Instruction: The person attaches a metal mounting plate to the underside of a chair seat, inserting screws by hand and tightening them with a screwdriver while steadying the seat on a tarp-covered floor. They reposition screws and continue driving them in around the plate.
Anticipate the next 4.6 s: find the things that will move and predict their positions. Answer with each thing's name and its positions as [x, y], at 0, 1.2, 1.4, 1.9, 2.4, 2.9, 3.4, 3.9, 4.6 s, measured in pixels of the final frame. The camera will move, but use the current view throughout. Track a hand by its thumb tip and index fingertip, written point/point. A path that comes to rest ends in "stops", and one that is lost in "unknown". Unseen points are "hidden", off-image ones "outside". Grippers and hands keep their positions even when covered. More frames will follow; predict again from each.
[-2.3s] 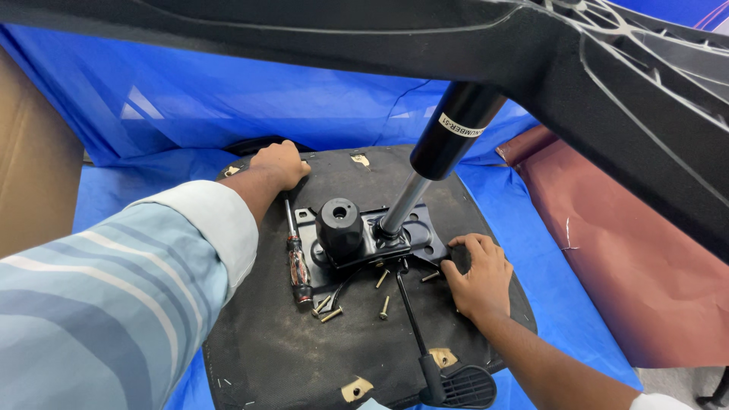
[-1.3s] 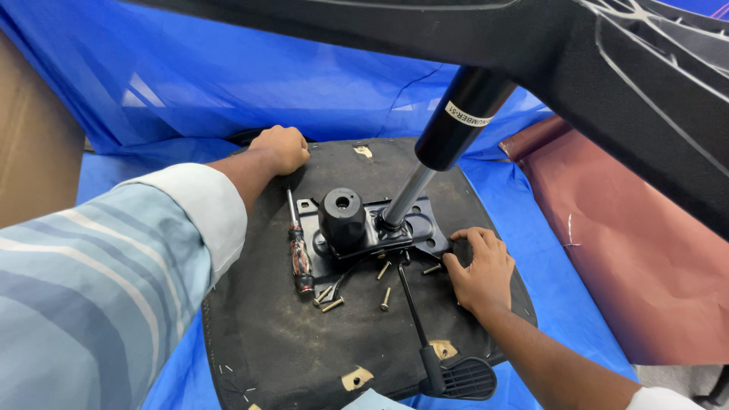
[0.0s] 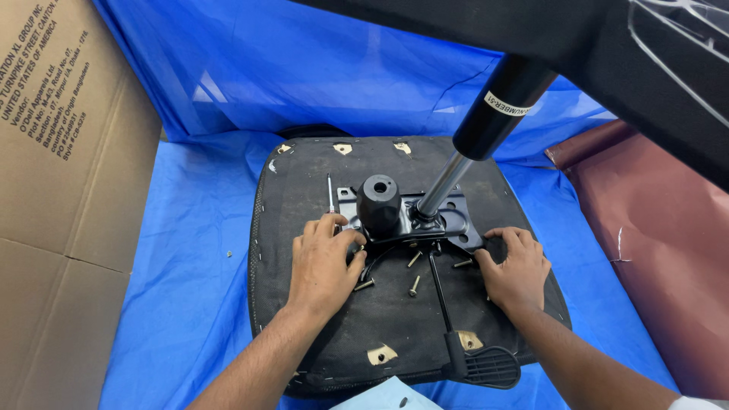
screwdriver with patterned handle: [333, 210] [333, 228] [356, 238] [355, 160] [388, 105] [395, 105] [398, 104] [399, 126] [401, 129]
left hand: [362, 253]/[359, 243] [348, 266]/[348, 256] [376, 284]/[371, 271] [354, 174]/[349, 160] [398, 112]/[386, 110] [401, 105]/[391, 107] [404, 104]/[390, 109] [415, 88]/[401, 86] [419, 86]/[401, 85]

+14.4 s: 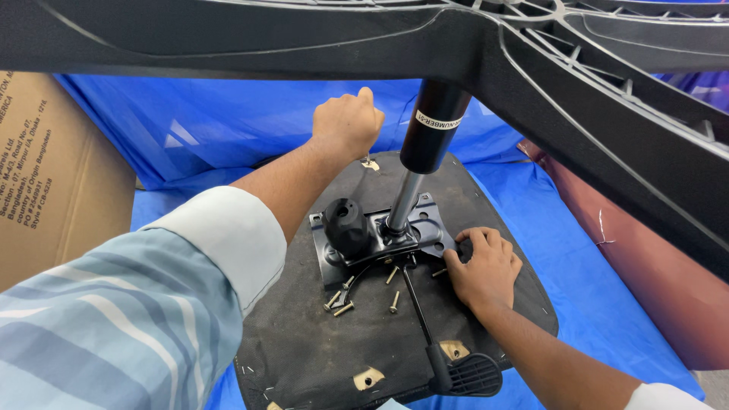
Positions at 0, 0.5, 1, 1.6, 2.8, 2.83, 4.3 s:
screwdriver with patterned handle: [368, 154] [368, 153] [367, 154] [361, 126] [297, 247] stops
left hand: [377, 107]/[362, 112] [378, 109]/[364, 113] [376, 109]/[362, 111] [351, 107]/[346, 109] [304, 286]/[285, 253] [304, 286]/[286, 253] [312, 285]/[293, 251]
right hand: [449, 254]/[460, 240] [448, 255]/[459, 240] [449, 254]/[460, 240] [449, 253]/[460, 239] [455, 257]/[465, 242] [455, 257]/[465, 243] [400, 177]/[382, 159]

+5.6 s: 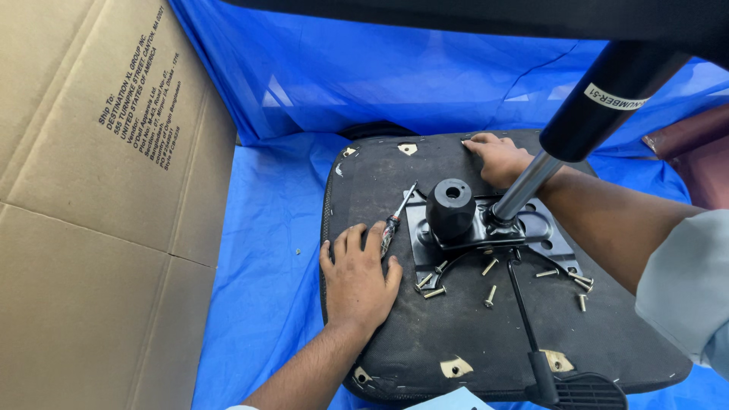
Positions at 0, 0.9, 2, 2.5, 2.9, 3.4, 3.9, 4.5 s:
small metal screw: hidden hidden [471, 141] [471, 143] [470, 142] [466, 141] [461, 129] [445, 143]
right hand: [495, 172]/[466, 144] [487, 170]/[463, 141] [492, 158]/[468, 135] [485, 151]/[471, 138] [489, 164]/[473, 144] [484, 149]/[468, 143] [484, 133]/[466, 136] [478, 138]/[467, 138]

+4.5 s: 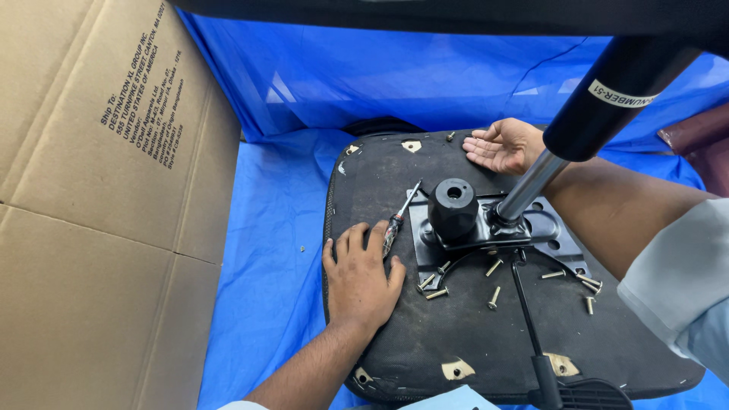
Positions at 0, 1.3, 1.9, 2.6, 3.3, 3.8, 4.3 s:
screwdriver with patterned handle: [398, 219] [397, 174] [409, 135] [389, 156] [366, 190] [383, 186] hidden
left hand: [395, 261]/[379, 223] [390, 190]/[382, 176] [391, 148]/[392, 136] [370, 167]/[372, 149] [348, 200]/[351, 182] [376, 184]/[367, 166] [432, 160]/[435, 140]
right hand: [485, 136]/[473, 135] [548, 241]/[547, 221] stops

